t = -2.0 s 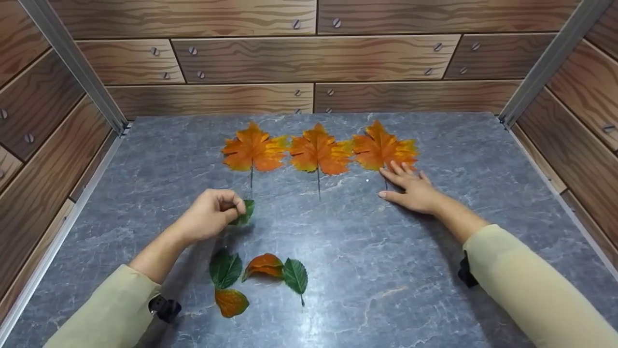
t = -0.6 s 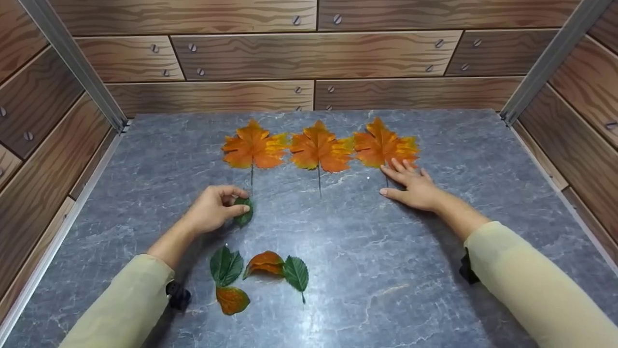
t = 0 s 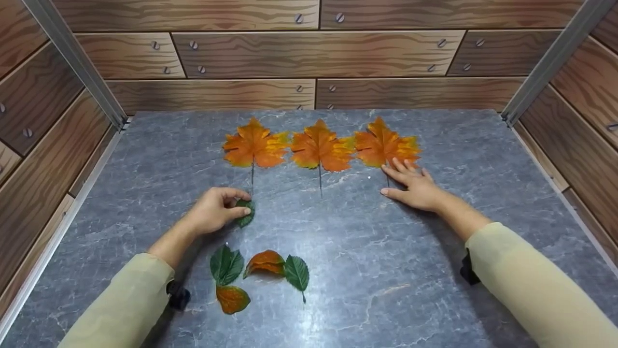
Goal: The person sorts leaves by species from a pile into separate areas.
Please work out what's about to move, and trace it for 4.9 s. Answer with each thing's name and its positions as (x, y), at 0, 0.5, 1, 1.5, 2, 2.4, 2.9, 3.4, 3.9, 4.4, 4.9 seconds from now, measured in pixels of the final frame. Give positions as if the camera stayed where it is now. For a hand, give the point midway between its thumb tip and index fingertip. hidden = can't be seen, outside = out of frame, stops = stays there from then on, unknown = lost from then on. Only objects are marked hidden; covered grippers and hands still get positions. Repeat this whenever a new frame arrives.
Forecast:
small green leaf: (220, 261) (220, 261) (220, 261) (220, 261) (220, 261) (220, 261) (220, 261) (220, 261) (221, 259) (219, 255) (223, 229)
left hand: (263, 210) (263, 210) (263, 210) (257, 214) (252, 216) (252, 214) (242, 226) (236, 250) (235, 257) (234, 253) (235, 233)

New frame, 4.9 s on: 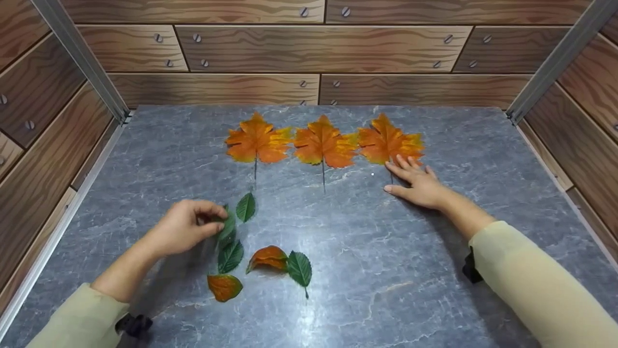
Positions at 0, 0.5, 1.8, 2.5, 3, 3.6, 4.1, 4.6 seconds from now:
small green leaf: (226, 224) (258, 200) (269, 203) stops
small green leaf: (231, 256) (231, 256) (231, 256) (231, 256) (231, 256) (229, 243) (225, 214) (222, 207)
left hand: (238, 228) (271, 205) (280, 202) (252, 230) (246, 248) (244, 243) (236, 216) (233, 208)

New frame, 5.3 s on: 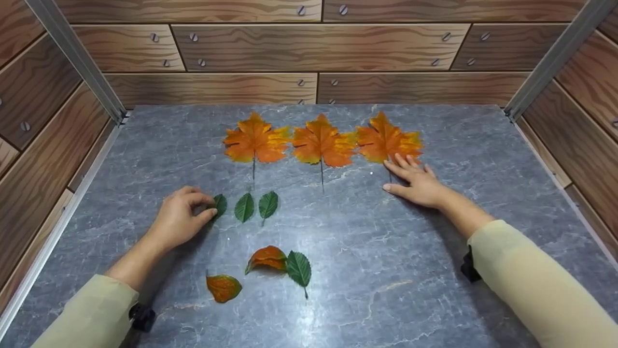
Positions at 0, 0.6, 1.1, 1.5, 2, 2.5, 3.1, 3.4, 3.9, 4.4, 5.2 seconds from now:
left hand: (228, 211) (231, 225) (234, 227) unknown

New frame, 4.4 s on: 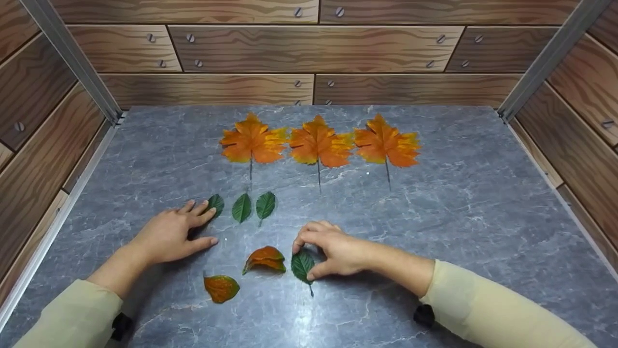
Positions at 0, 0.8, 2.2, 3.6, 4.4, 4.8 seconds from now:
small green leaf: (303, 266) (305, 265) (301, 206) (290, 205) stops
right hand: (310, 268) (312, 268) (304, 202) (290, 216) (270, 251) (273, 250)

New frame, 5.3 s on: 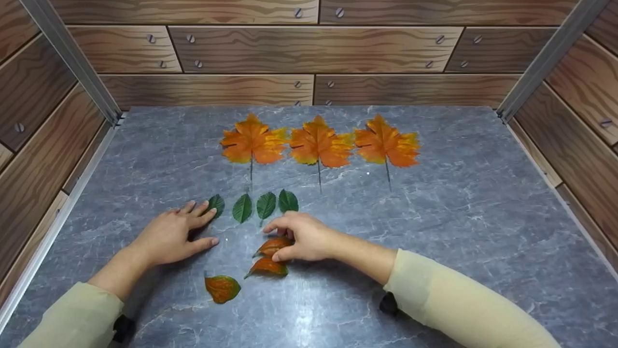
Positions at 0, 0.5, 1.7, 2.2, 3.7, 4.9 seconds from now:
small orange-green leaf: (272, 247) (279, 243) (383, 198) (397, 196) (405, 202) (401, 199)
right hand: (279, 248) (284, 245) (391, 198) (404, 201) (414, 209) (406, 230)

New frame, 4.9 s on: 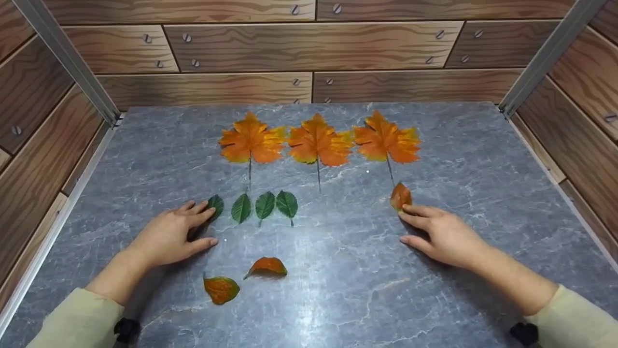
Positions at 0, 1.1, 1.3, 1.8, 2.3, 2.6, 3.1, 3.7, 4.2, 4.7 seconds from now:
small orange-green leaf: (221, 290) (223, 289) (225, 291) (222, 283) (228, 245) (247, 222) (285, 195) (341, 177) (367, 188) (372, 198)
left hand: (228, 227) (238, 272) (243, 277) (241, 283) (240, 250) (253, 228) (303, 190) (351, 178) (377, 189) (385, 197)

